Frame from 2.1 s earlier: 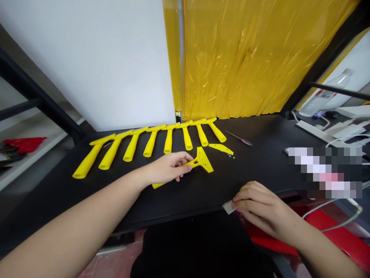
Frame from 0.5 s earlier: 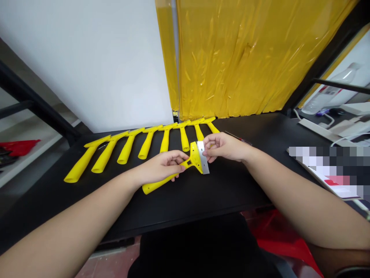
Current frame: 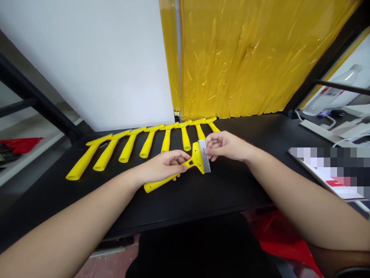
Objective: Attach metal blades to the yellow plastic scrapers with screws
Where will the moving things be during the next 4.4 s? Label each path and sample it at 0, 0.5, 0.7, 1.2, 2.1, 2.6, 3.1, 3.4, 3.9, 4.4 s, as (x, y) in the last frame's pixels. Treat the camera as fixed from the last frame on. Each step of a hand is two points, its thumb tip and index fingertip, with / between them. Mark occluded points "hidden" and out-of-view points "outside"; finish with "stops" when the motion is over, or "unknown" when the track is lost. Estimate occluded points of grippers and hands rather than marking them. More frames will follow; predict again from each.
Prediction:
yellow plastic scraper handle: (176, 170) (176, 171) (177, 172) (178, 175) (174, 183) (179, 178) stops
metal scraper blade: (205, 157) (206, 158) (206, 159) (206, 159) (201, 163) (208, 162) stops
yellow plastic clamp plate: (221, 148) (221, 148) (221, 148) (221, 148) (221, 148) (221, 148) (221, 148) (221, 148) (221, 149) (221, 137)
left hand: (189, 170)/(192, 161) (190, 170)/(193, 161) (191, 171)/(194, 162) (193, 172)/(196, 163) (202, 173)/(198, 171) (196, 180)/(196, 168) stops
right hand: (204, 158)/(204, 150) (202, 157)/(205, 151) (201, 157)/(204, 152) (199, 158)/(201, 154) (191, 162)/(198, 158) (199, 161)/(198, 151) (219, 140)/(219, 137) (227, 144)/(227, 143) (224, 151)/(229, 142) (221, 143)/(229, 135)

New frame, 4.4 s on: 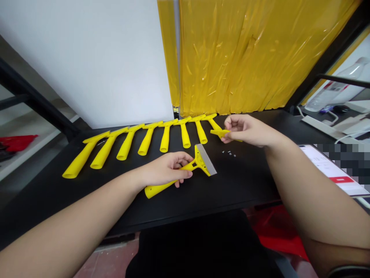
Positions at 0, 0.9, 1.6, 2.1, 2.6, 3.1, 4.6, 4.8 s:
yellow plastic clamp plate: (221, 133) (208, 156) (207, 158) stops
left hand: (195, 175)/(195, 166) (195, 175)/(196, 165) (197, 176)/(196, 165) (197, 175)/(197, 165) (198, 172)/(197, 161) (192, 169)/(201, 159) (191, 169)/(205, 164) (191, 169)/(205, 164)
right hand: (221, 139)/(230, 131) (202, 156)/(207, 144) (201, 158)/(201, 155) (199, 161)/(198, 159) (197, 162)/(198, 160) (200, 161)/(201, 155) (231, 155)/(232, 153) (230, 154)/(234, 151)

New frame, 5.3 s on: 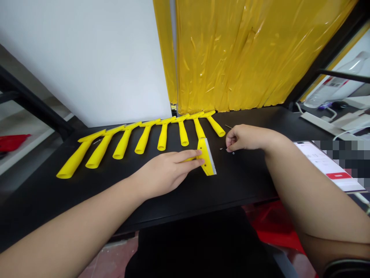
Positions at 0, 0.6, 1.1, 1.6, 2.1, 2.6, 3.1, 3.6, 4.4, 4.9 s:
small metal screw fastener: (228, 151) (227, 147) (205, 149) (202, 153) hidden hidden hidden hidden hidden hidden
right hand: (228, 152)/(230, 151) (227, 148)/(231, 149) (207, 153)/(205, 151) (202, 156)/(203, 150) (199, 148)/(202, 139) (201, 149)/(200, 140) (202, 155)/(200, 143) (200, 153)/(200, 152) (202, 153)/(201, 144) (202, 155)/(200, 147)

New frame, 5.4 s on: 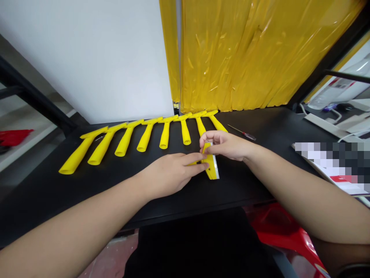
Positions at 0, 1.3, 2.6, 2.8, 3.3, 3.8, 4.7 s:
yellow plastic scraper handle: (180, 169) (179, 166) (170, 162) (171, 162) (170, 163) (172, 165) (179, 160)
metal scraper blade: (214, 161) (215, 158) (193, 130) (194, 130) (193, 130) (193, 130) (197, 133)
yellow plastic clamp plate: (210, 161) (210, 159) (192, 135) (192, 135) (192, 136) (191, 136) (193, 139)
small metal screw: hidden hidden (220, 149) (220, 150) (205, 142) (202, 144) hidden
left hand: (194, 170)/(209, 167) (193, 169)/(208, 165) (186, 146)/(182, 139) (185, 146)/(182, 139) (186, 147)/(185, 139) (188, 147)/(185, 142) (194, 155)/(189, 144)
right hand: (203, 155)/(202, 148) (206, 147)/(205, 139) (223, 150)/(220, 151) (225, 150)/(220, 152) (206, 145)/(206, 142) (202, 148)/(204, 144) (196, 137)/(199, 137)

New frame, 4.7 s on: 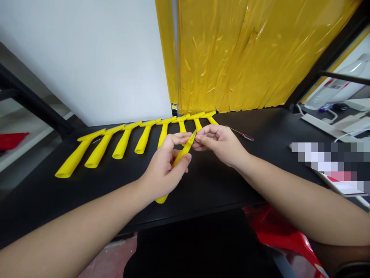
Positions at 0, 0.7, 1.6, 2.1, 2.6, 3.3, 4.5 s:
yellow plastic scraper handle: (176, 162) (180, 160) (169, 163) (164, 159) stops
metal scraper blade: (194, 135) (206, 140) (185, 126) (177, 121) stops
yellow plastic clamp plate: (191, 141) (200, 144) (183, 131) (176, 127) stops
small screwdriver: (240, 134) (240, 134) (240, 134) (221, 123) (210, 130) (206, 133) (206, 131)
left hand: (192, 157)/(187, 146) (188, 163)/(197, 154) (184, 147)/(175, 140) (178, 142)/(168, 134) stops
right hand: (194, 139)/(197, 139) (195, 142)/(199, 139) (233, 133)/(238, 128) (221, 127)/(223, 125) (214, 133)/(215, 133) (206, 136)/(211, 137) (206, 135)/(211, 135)

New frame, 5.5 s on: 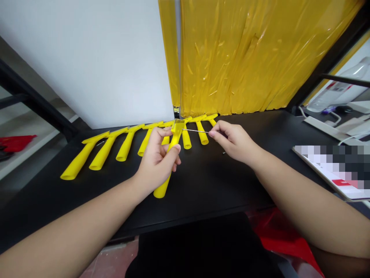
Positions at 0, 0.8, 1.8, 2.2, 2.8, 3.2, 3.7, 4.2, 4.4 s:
yellow plastic scraper handle: (169, 159) (169, 158) (169, 157) (173, 156) (175, 162) (175, 167) (175, 166) stops
metal scraper blade: (180, 121) (181, 122) (182, 125) (197, 135) (204, 148) (208, 160) (207, 158) (204, 151) (204, 149)
yellow plastic clamp plate: (178, 127) (178, 128) (179, 131) (193, 139) (199, 150) (203, 162) (202, 159) (199, 152) (199, 152)
small screwdriver: (208, 132) (208, 132) (208, 136) (210, 139) (244, 135) stops
small metal screw fastener: (236, 157) (236, 157) (236, 157) (236, 157) (236, 157) (236, 157) (233, 155) (201, 158) (200, 157)
left hand: (184, 149)/(169, 140) (183, 148)/(169, 141) (181, 150)/(176, 142) (184, 159)/(188, 149) (184, 164)/(194, 157) (186, 169)/(197, 169) (186, 166)/(200, 163) (185, 162)/(197, 158) (185, 162)/(197, 157)
right hand: (210, 133)/(214, 139) (209, 136)/(213, 137) (207, 134)/(215, 144) (210, 137)/(218, 147) (244, 138)/(244, 137) (237, 157)/(236, 153) (235, 157)/(236, 158) (203, 160)/(205, 161) (201, 159)/(201, 159)

